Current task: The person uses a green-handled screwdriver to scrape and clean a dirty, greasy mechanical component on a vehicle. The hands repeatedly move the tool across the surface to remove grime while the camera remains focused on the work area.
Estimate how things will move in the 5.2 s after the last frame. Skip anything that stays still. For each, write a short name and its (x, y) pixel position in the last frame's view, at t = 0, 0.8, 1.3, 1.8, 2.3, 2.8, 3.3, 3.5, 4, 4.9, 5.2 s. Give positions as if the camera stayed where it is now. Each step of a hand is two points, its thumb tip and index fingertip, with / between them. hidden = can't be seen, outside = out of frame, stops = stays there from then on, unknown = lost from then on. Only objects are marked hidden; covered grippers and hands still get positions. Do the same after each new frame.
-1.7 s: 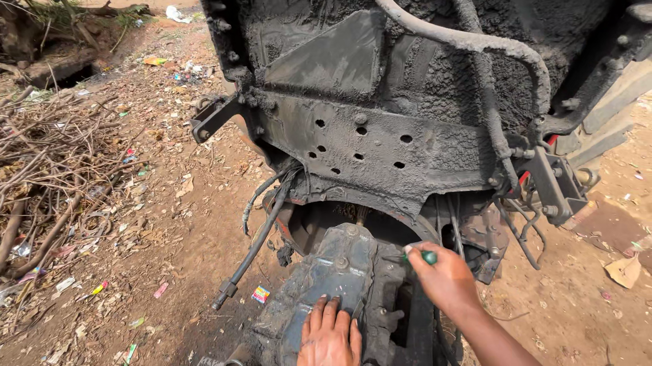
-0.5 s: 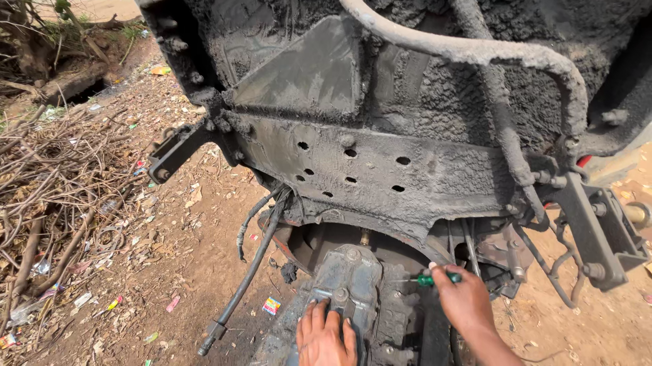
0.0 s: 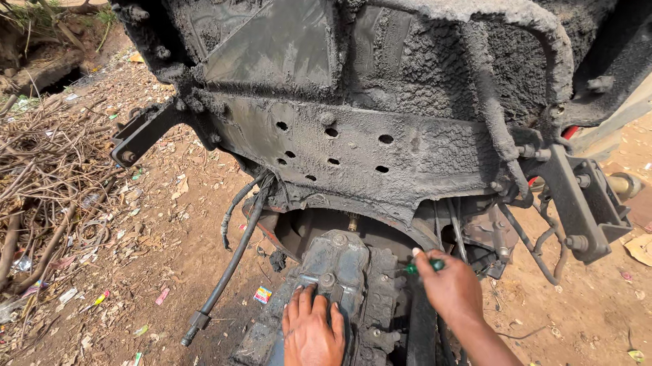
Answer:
green-handled screwdriver: (410, 269) (417, 268) (405, 256) (392, 257) (433, 245) (414, 255) (401, 254) (433, 241) (405, 249) (419, 257) (432, 262)
right hand: (421, 255)/(430, 260) (402, 257)/(403, 259) (397, 250)/(393, 258) (387, 247)/(388, 254) (420, 235)/(421, 246) (412, 244)/(414, 255) (406, 241)/(416, 244) (411, 238)/(418, 245) (410, 244)/(423, 243) (419, 251)/(427, 253) (430, 254)/(436, 261)

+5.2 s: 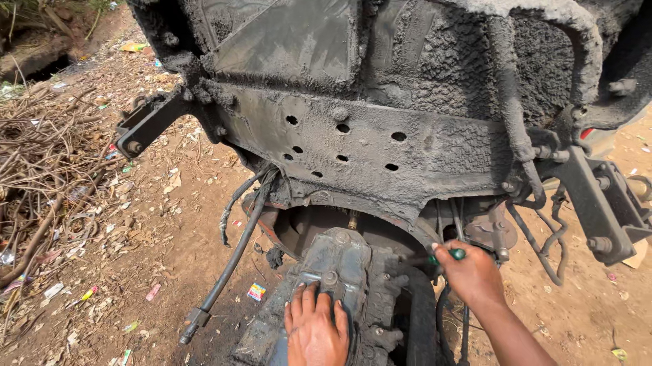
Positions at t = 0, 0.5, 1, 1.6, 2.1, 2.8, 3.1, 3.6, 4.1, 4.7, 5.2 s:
green-handled screwdriver: (435, 259) (404, 254) (405, 263) (367, 283) (348, 280) (377, 303) (392, 334) (441, 339) outside outside (361, 343)
small flat metal scraper blade: hidden hidden hidden (314, 277) (310, 302) (300, 301) (298, 306) (295, 301) (294, 300) (283, 334) (270, 333)
left hand: (339, 307)/(326, 297) (343, 306)/(330, 296) (347, 308)/(334, 296) (342, 300)/(330, 294) (307, 316)/(300, 315) (300, 314)/(294, 317) (298, 314)/(292, 317) (297, 313)/(291, 317) (295, 312)/(292, 318) (278, 343)/(278, 345) (268, 346)/(268, 350)
right hand: (433, 251)/(438, 258) (421, 246)/(415, 253) (424, 257)/(414, 262) (365, 287)/(369, 277) (338, 288)/(343, 277) (373, 307)/(377, 307) (400, 329)/(404, 329) (445, 326)/(436, 341) (432, 356)/(425, 362) (431, 344)/(423, 360) (361, 321)/(362, 340)

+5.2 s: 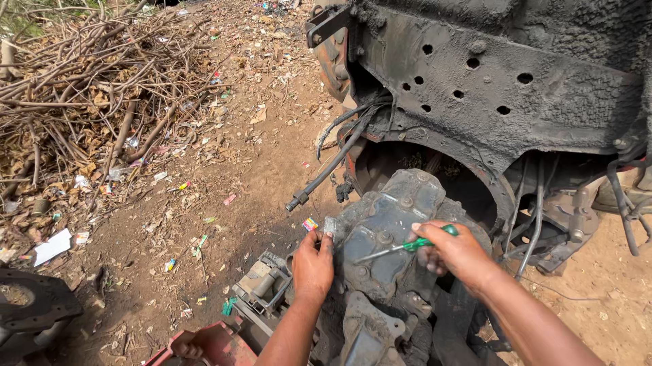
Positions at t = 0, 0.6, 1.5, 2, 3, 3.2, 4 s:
green-handled screwdriver: (409, 246) (416, 247) (338, 214) (337, 196) (347, 230) (359, 212) (342, 216)
small flat metal scraper blade: (329, 228) (331, 228) (308, 232) (297, 236) stops
left hand: (327, 234)/(323, 242) (331, 232)/(327, 242) (307, 235)/(305, 244) (294, 242)/(294, 250) (298, 244)/(299, 253) (298, 243)/(298, 252) (297, 246)/(298, 259)
right hand: (415, 228)/(409, 245) (416, 226)/(407, 242) (331, 221)/(339, 208) (329, 205)/(345, 205) (338, 225)/(343, 223) (343, 218)/(350, 220) (338, 204)/(343, 216)

